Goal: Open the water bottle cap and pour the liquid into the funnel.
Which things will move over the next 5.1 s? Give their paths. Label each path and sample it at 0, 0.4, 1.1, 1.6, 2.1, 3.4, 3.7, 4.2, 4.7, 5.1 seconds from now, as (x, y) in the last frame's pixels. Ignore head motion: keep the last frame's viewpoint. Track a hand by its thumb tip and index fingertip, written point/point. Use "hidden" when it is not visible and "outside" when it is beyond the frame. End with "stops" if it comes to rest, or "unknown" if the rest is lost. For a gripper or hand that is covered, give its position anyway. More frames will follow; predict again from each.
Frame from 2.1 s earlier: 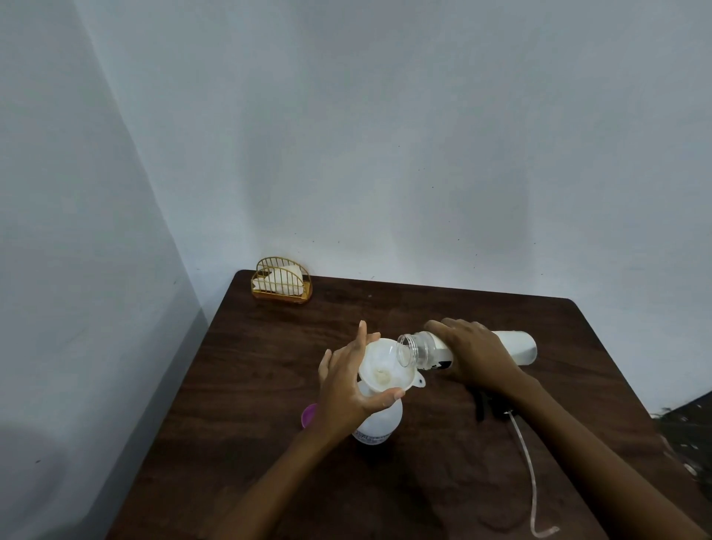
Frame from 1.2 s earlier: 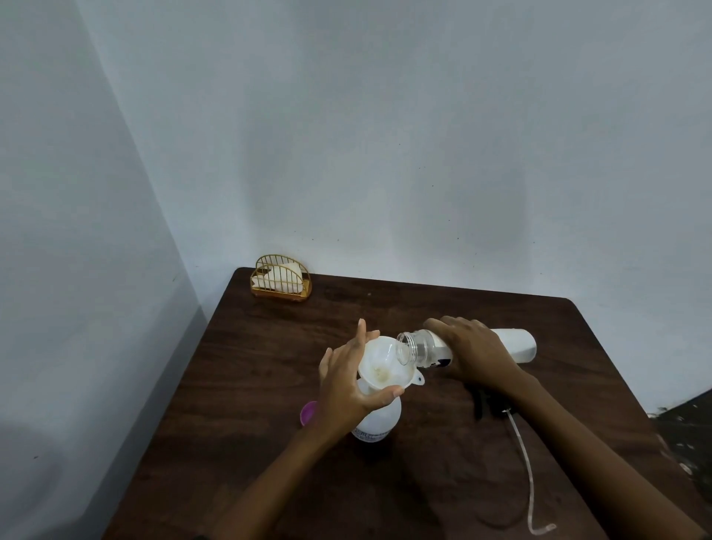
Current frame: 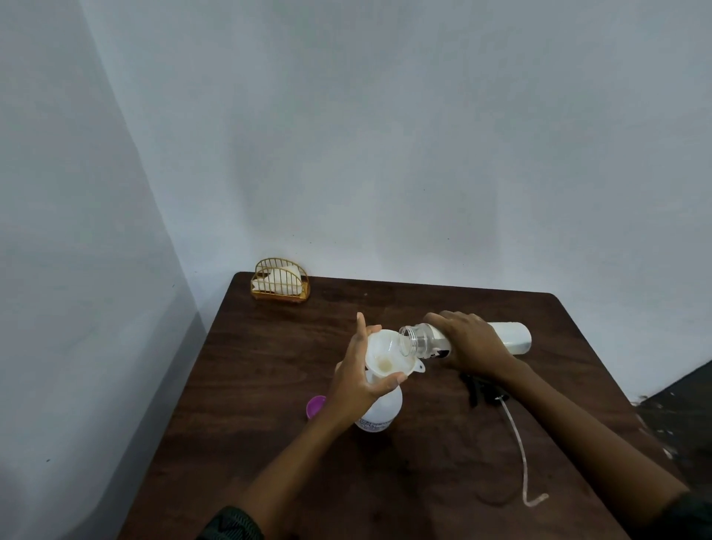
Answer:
clear water bottle: (467, 340) (470, 343) (471, 348) (469, 356) (467, 356) (469, 347) (469, 349) (470, 344) stops
right hand: (431, 354)/(423, 324) (436, 355)/(428, 323) (433, 359)/(428, 326) (427, 365)/(431, 338) (426, 367)/(431, 339) (427, 362)/(428, 335) (428, 363)/(428, 338) (432, 356)/(426, 328) stops

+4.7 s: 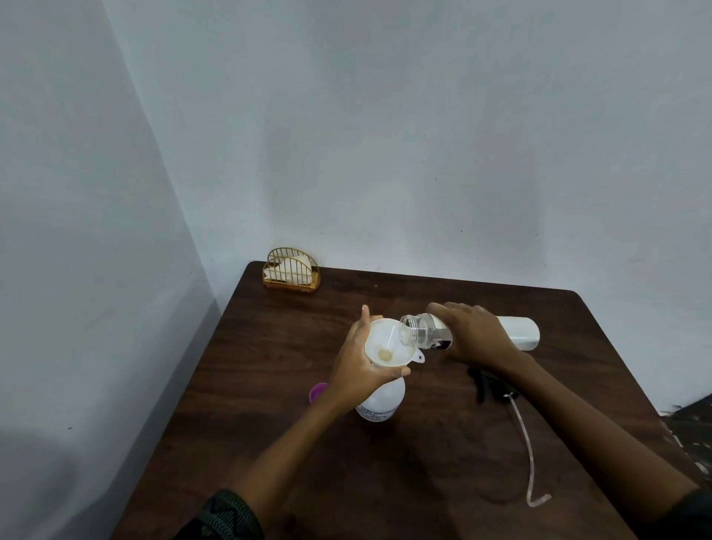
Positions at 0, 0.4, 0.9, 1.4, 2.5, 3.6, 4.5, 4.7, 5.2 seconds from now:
left hand: (410, 366)/(364, 301) (410, 366)/(364, 301) (410, 366)/(365, 302) (409, 366)/(363, 303) (409, 366)/(363, 303) (410, 368)/(365, 303) (409, 370)/(364, 302) (409, 372)/(370, 301) (321, 357)/(309, 323)
right hand: (434, 343)/(427, 312) (433, 343)/(427, 312) (434, 343)/(427, 314) (435, 343)/(427, 312) (433, 341)/(426, 311) (436, 341)/(426, 312) (430, 347)/(428, 321) (438, 344)/(439, 311) (468, 320)/(467, 296)

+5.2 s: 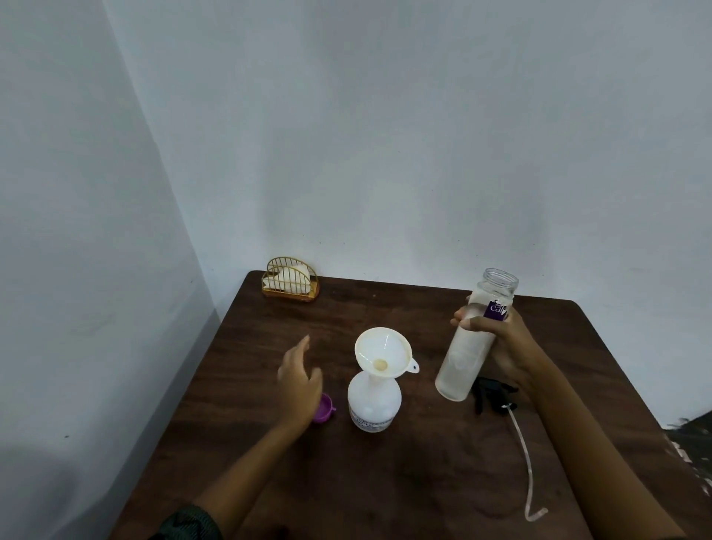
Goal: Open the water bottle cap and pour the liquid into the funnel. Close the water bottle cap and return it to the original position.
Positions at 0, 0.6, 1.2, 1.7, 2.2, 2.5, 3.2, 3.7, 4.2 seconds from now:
clear water bottle: (474, 338) (477, 330) (460, 336) (464, 333) (462, 329) (462, 327) (458, 333) (459, 328) (478, 317)
purple bottle cap: (322, 407) (321, 401) (335, 355) (334, 354) (333, 353) (332, 354) (325, 343) (394, 260) (477, 243)
left hand: (318, 365)/(306, 331) (330, 410)/(319, 376) (342, 338)/(344, 356) (356, 343)/(350, 360) (357, 343)/(350, 359) (357, 344)/(351, 358) (345, 333)/(343, 332) (402, 256)/(393, 243) (488, 255)/(469, 236)
right hand: (461, 328)/(462, 304) (464, 321)/(462, 297) (433, 349)/(429, 325) (431, 344)/(423, 320) (432, 346)/(424, 321) (433, 348)/(424, 322) (424, 345)/(417, 321) (434, 331)/(436, 293) (450, 306)/(457, 268)

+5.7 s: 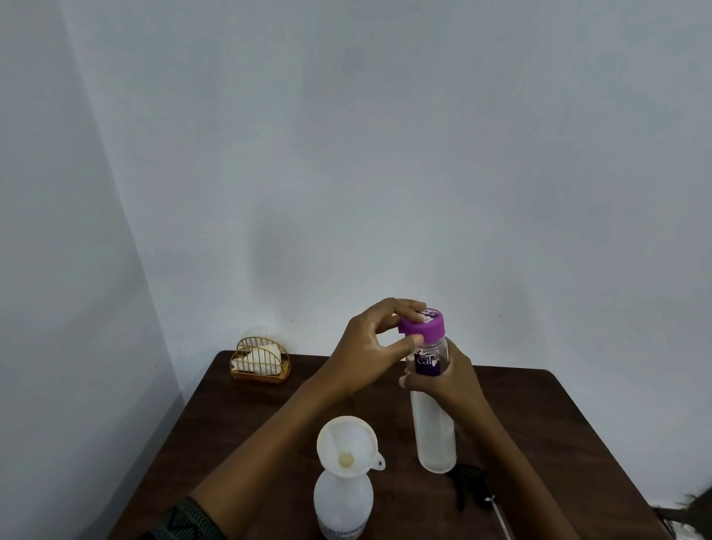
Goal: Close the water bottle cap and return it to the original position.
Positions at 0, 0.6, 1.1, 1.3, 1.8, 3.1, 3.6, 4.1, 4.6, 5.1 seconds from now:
clear water bottle: (431, 402) (436, 396) (439, 400) (436, 398) (441, 401) (444, 396) (446, 397) (445, 397) (434, 390) (429, 396)
purple bottle cap: (423, 325) (428, 320) (428, 322) (431, 322) (429, 320) (435, 321) (438, 321) (440, 321) (431, 320) (424, 324)
left hand: (424, 338)/(422, 316) (398, 311)/(419, 301) (439, 334)/(430, 300) (440, 335)/(434, 304) (438, 331)/(434, 302) (433, 319)/(432, 304) (407, 303)/(424, 308) (419, 314)/(425, 301) (465, 330)/(456, 311) (457, 338)/(451, 325)
right hand: (398, 381)/(412, 341) (400, 374)/(422, 340) (405, 374)/(422, 340) (403, 372)/(422, 338) (407, 376)/(422, 338) (410, 371)/(425, 332) (415, 371)/(433, 339) (414, 370)/(431, 336) (401, 374)/(411, 336) (402, 383)/(404, 362)

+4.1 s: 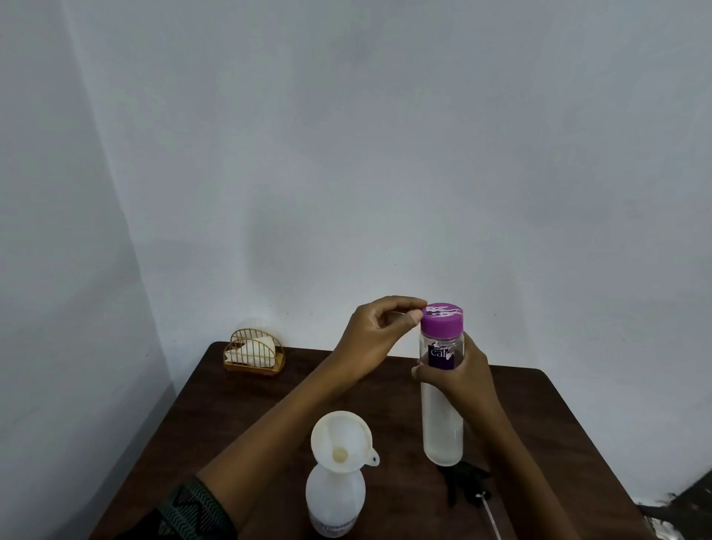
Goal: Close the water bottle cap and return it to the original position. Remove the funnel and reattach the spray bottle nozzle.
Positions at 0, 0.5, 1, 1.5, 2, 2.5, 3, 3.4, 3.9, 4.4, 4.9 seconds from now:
clear water bottle: (443, 395) (433, 388) (428, 395) (406, 354) (321, 334) (307, 337) stops
purple bottle cap: (442, 320) (433, 318) (426, 322) (405, 295) (330, 299) (307, 304) stops
left hand: (420, 312)/(426, 298) (466, 329)/(458, 310) (458, 336)/(453, 324) (311, 333)/(312, 325) (258, 491)/(250, 429) (254, 496)/(247, 434) (253, 494)/(245, 432) (300, 420)/(306, 422) (312, 432)/(316, 423) (312, 439)/(318, 424) (314, 442)/(319, 421)
right hand: (412, 367)/(431, 334) (399, 372)/(411, 334) (401, 381)/(403, 360) (386, 319)/(395, 306) (316, 320)/(331, 293) (300, 328)/(308, 292) (350, 356)/(347, 349) (380, 446)/(373, 443) (371, 445)/(371, 439) stops

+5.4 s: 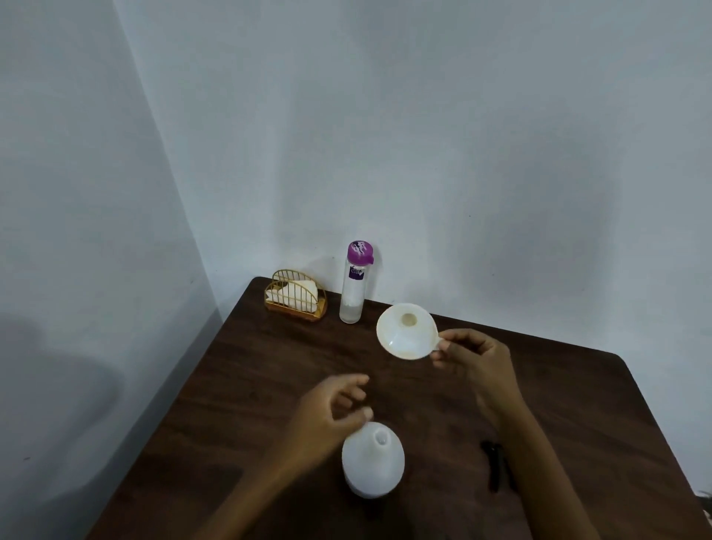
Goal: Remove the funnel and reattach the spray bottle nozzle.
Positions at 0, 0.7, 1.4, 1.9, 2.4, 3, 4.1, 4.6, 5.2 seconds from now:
white plastic funnel: (407, 331) (384, 313) (392, 321) stops
black spray nozzle with tube: (498, 464) (498, 464) (498, 464) (511, 467) (506, 356) (539, 335) (543, 375) (523, 380) (483, 392)
left hand: (373, 409)/(375, 371) (386, 457)/(388, 426) (382, 458)/(379, 425) (386, 458)/(383, 428) (384, 457)/(380, 425) (387, 456)/(382, 425) (382, 395)/(381, 392) (391, 399)/(394, 398) (403, 414)/(409, 404)
right hand: (441, 346)/(439, 338) (405, 320)/(406, 315) (477, 397)/(476, 390) (508, 481)/(529, 458) (508, 380)/(515, 359) (512, 338)/(535, 313) (524, 385)/(533, 335) (508, 394)/(508, 344) (467, 410)/(466, 349)

